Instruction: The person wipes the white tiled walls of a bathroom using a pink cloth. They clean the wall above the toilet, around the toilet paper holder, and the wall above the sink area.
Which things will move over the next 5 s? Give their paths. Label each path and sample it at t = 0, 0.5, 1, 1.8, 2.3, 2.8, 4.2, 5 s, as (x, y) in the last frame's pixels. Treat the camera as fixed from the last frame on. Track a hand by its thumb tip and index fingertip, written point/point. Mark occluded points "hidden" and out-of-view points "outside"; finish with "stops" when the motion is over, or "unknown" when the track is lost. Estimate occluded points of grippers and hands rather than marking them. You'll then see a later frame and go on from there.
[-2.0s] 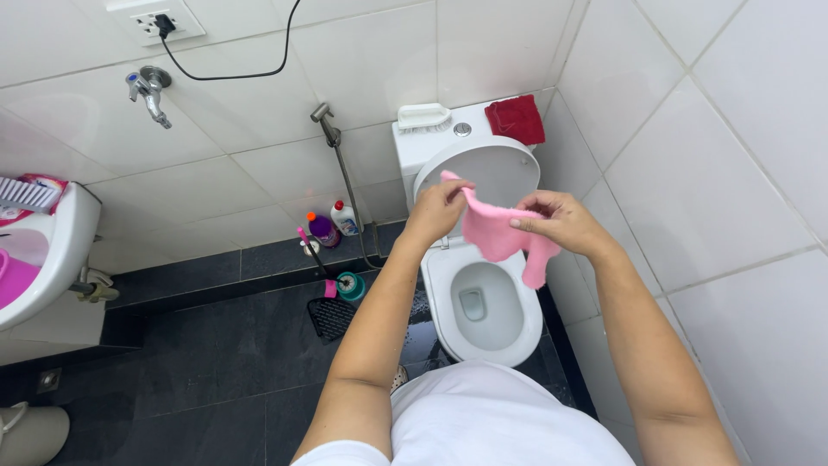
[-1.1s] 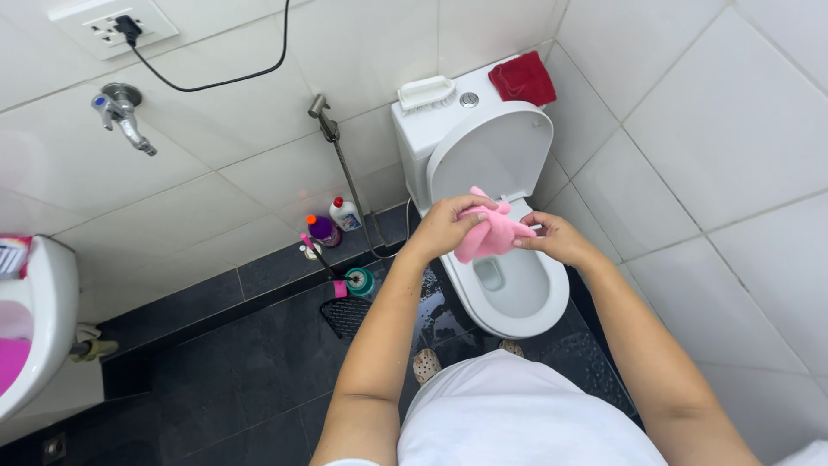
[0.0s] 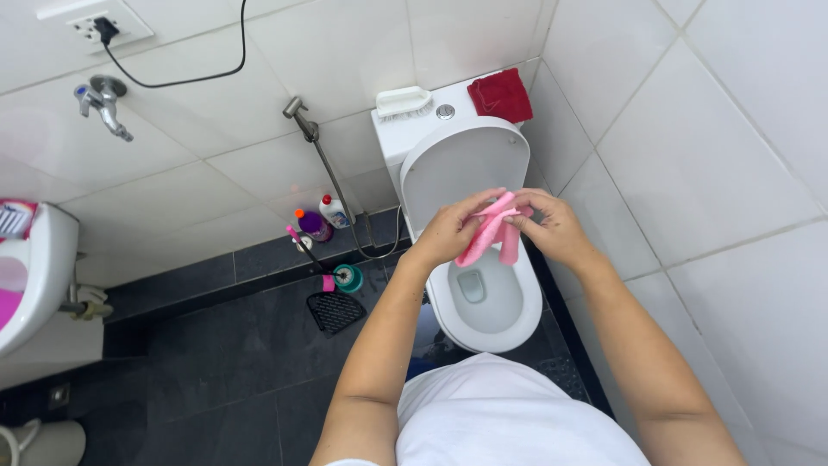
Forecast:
pink cloth: (493, 229) (542, 153) outside outside outside outside outside outside
left hand: (478, 220)/(498, 186) (502, 193)/(495, 169) outside outside outside outside outside outside
right hand: (510, 220)/(509, 210) (564, 128)/(569, 118) outside outside outside outside outside outside

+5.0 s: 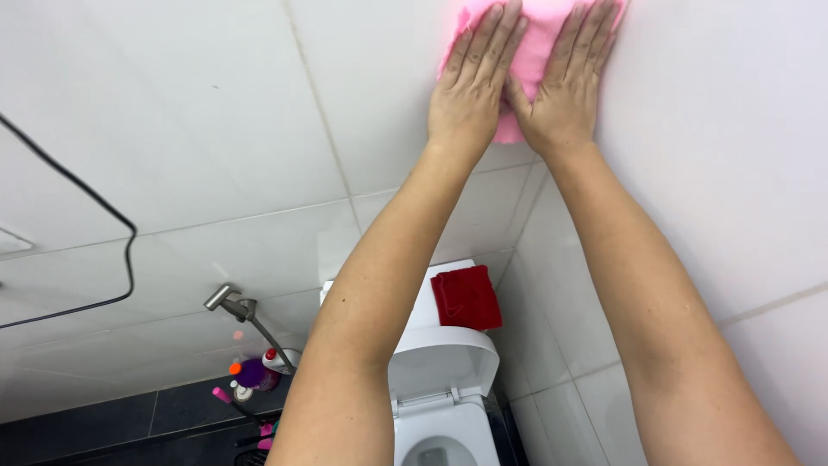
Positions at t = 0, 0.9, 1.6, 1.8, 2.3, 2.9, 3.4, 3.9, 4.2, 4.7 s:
pink cloth: (533, 54) (478, 201) (327, 186) (241, 110) (129, 60) (240, 186) (258, 229) (154, 313) (144, 438) outside
left hand: (494, 75)/(516, 19) (449, 216)/(477, 190) (299, 209)/(315, 171) (242, 157)/(212, 84) (197, 111)/(57, 39) (267, 217)/(214, 181) (285, 273)/(247, 230) (164, 322)/(140, 281) (128, 436)/(146, 401) outside
right hand: (507, 80)/(580, 16) (459, 213)/(513, 192) (306, 199)/(359, 167) (231, 132)/(259, 67) (114, 87)/outside (243, 216)/(202, 158) (263, 233)/(244, 219) (171, 330)/(133, 298) (163, 458)/(108, 398) outside

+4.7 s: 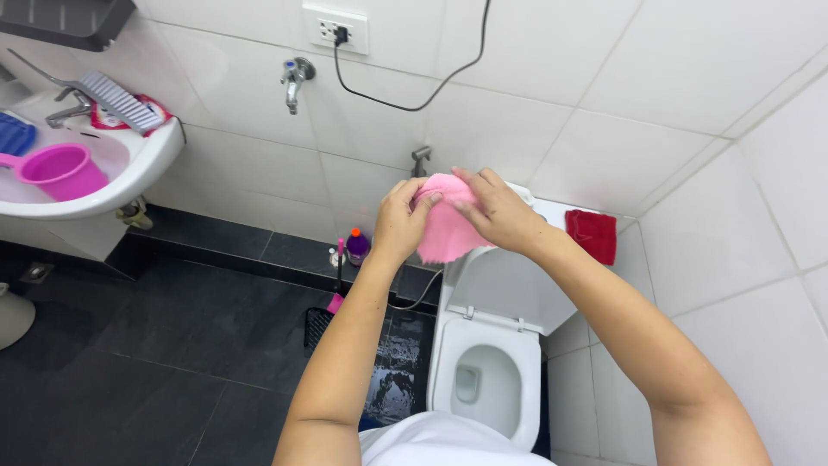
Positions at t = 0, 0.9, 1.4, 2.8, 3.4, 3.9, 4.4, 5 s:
pink cloth: (448, 217) (392, 33) outside outside outside outside outside outside
left hand: (438, 195)/(432, 182) (375, 1)/outside outside outside outside outside outside outside
right hand: (455, 210)/(454, 170) (427, 2)/outside outside outside outside outside outside unknown

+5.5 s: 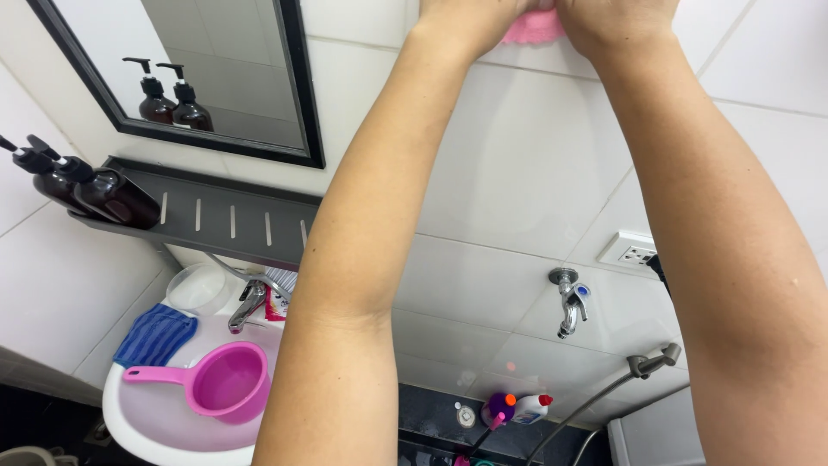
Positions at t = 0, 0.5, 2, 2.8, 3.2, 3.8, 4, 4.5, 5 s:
pink cloth: (500, 44) (419, 49) (544, 119) (491, 259) (472, 256) (407, 225) (392, 239) (394, 267) (456, 314)

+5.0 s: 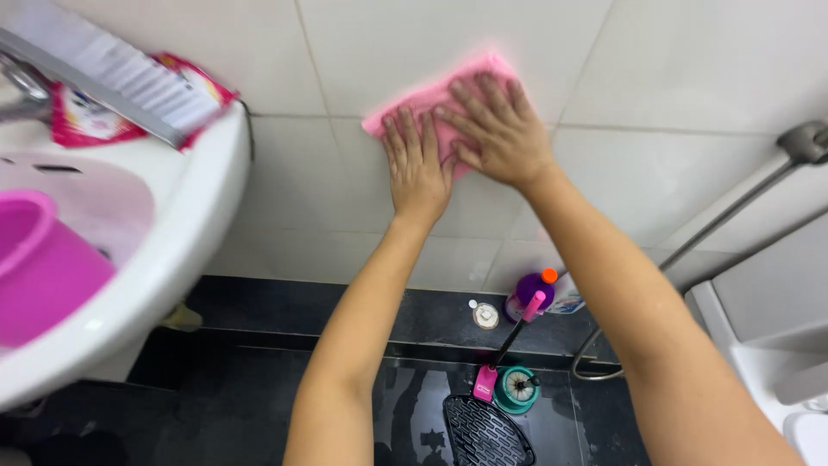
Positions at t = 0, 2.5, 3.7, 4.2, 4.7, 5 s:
pink cloth: (446, 116) (335, 135) (525, 208) (506, 242) (664, 221) (634, 242)
left hand: (457, 156)/(425, 113) (343, 162)/(304, 108) (516, 242)/(511, 202) (470, 255)/(509, 232) (605, 241)/(669, 204) (600, 239)/(647, 227)
right hand: (453, 142)/(438, 102) (320, 148)/(332, 98) (508, 234)/(534, 187) (483, 264)/(527, 236) (628, 228)/(688, 214) (604, 247)/(662, 238)

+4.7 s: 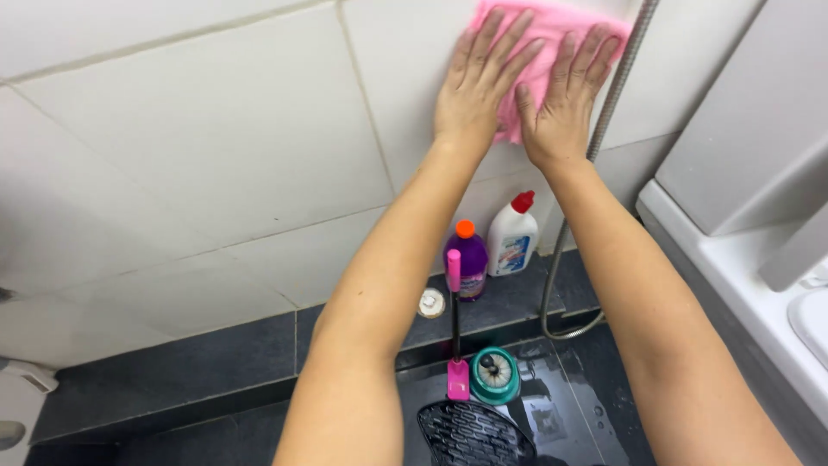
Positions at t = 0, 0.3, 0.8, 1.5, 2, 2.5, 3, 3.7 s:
pink cloth: (546, 65) (535, 116) (378, 155) (266, 254) (255, 274) (422, 198) (352, 10) outside
left hand: (502, 125)/(538, 35) (500, 130)/(538, 90) (366, 209)/(368, 144) (250, 287)/(243, 249) (254, 313)/(232, 271) (406, 218)/(410, 186) (304, 54)/outside outside
right hand: (514, 94)/(564, 41) (508, 137)/(560, 97) (374, 181)/(394, 131) (269, 277)/(265, 242) (276, 294)/(257, 272) (410, 229)/(426, 201) (351, 61)/(379, 7) outside

